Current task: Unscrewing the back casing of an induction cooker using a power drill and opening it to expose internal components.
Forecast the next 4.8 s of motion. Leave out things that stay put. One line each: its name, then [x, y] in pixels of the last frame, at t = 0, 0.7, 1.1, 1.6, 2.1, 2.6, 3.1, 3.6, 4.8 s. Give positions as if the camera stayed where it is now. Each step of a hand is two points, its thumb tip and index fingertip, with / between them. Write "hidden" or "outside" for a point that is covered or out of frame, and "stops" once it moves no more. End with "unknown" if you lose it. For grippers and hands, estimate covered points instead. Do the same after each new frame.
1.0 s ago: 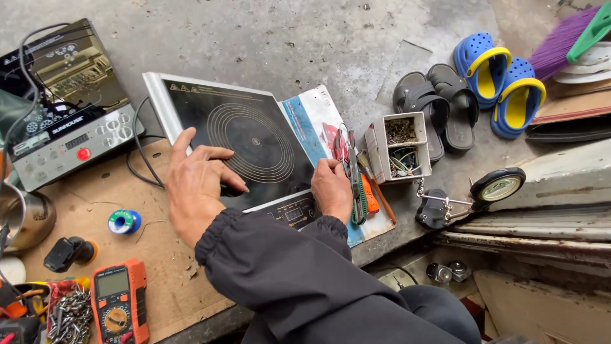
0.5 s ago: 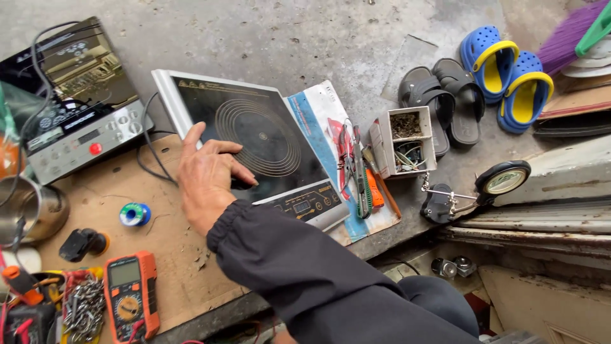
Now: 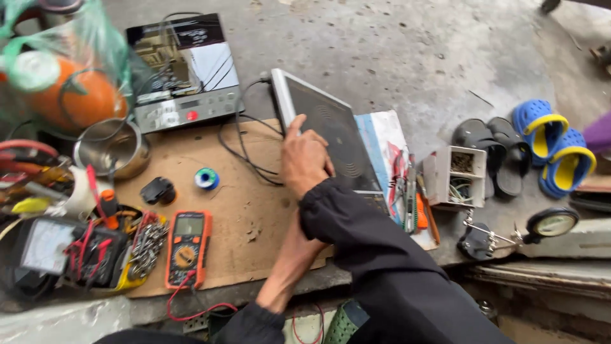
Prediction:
black induction cooker with silver frame and gold rings: [332, 148] [300, 183] [303, 187] [304, 187] [284, 179] [284, 171] [256, 180] [244, 170] [235, 165]
small thin wire scrap: hidden hidden hidden hidden hidden [329, 131] [329, 131] [312, 130] hidden
left hand: [337, 228]/[325, 195] [279, 240]/[277, 225] [258, 223]/[245, 223] [253, 202]/[250, 209] [242, 204]/[232, 208] [323, 172]/[259, 127] [274, 161]/[239, 90] [261, 154]/[221, 93] [253, 155]/[215, 94]
right hand: [296, 150]/[304, 116] [296, 174]/[314, 157] [348, 176]/[355, 187] [346, 183]/[355, 188] [303, 199]/[325, 181] [281, 203]/[296, 177] [281, 197]/[270, 172] [316, 133]/[317, 134] [344, 138]/[345, 138]

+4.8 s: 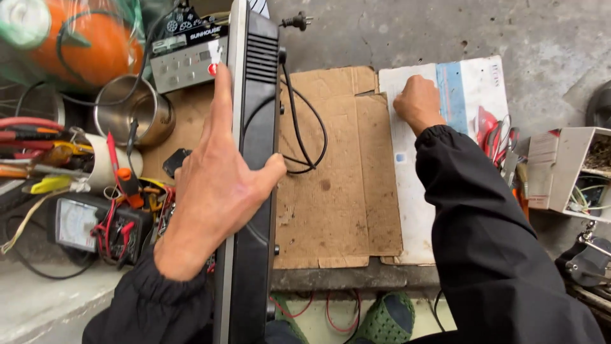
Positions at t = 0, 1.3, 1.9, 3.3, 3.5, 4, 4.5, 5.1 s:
black induction cooker with silver frame and gold rings: [250, 177] [258, 200] [258, 186] [282, 190] [291, 185] [323, 174] [345, 163] [342, 170]
left hand: [275, 161]/[218, 65] [282, 157]/[248, 90] [285, 158]/[233, 64] [317, 160]/[271, 64] [331, 158]/[290, 68] [262, 198]/[239, 183] [287, 195]/[279, 189] [285, 201]/[269, 183]
right hand: [411, 98]/[412, 100] [302, 254]/[295, 247] [425, 180]/[420, 179] [264, 305]/[317, 206] [257, 284]/[324, 197] [380, 223]/[398, 177] [420, 195]/[425, 178] [408, 185]/[423, 173]

